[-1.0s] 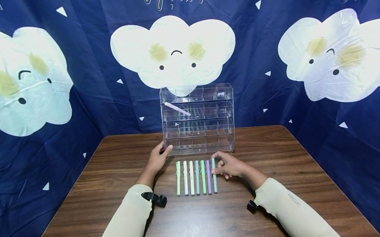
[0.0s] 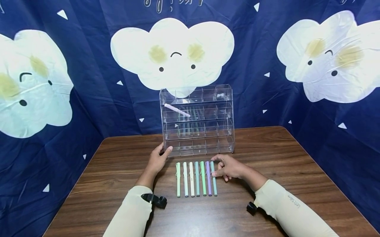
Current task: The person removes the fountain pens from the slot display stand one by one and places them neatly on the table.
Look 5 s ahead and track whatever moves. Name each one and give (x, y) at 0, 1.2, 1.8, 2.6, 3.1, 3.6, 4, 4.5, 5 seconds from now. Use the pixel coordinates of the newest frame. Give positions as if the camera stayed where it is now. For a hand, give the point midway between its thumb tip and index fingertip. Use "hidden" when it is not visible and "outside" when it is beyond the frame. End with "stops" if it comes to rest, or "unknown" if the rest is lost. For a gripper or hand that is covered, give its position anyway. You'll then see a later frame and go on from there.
right hand: (206, 168) (205, 158) (198, 134) (179, 107) (173, 108) (169, 110) (168, 108) (169, 108) (170, 103)

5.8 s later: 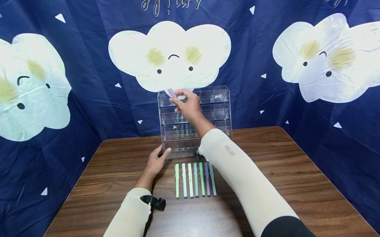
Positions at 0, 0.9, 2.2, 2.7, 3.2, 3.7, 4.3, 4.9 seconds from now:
pale pink fountain pen: (177, 101) (189, 115) (217, 159) (220, 172) (220, 175) (219, 177) stops
right hand: (166, 97) (180, 108) (208, 148) (211, 161) (211, 167) (210, 168) stops

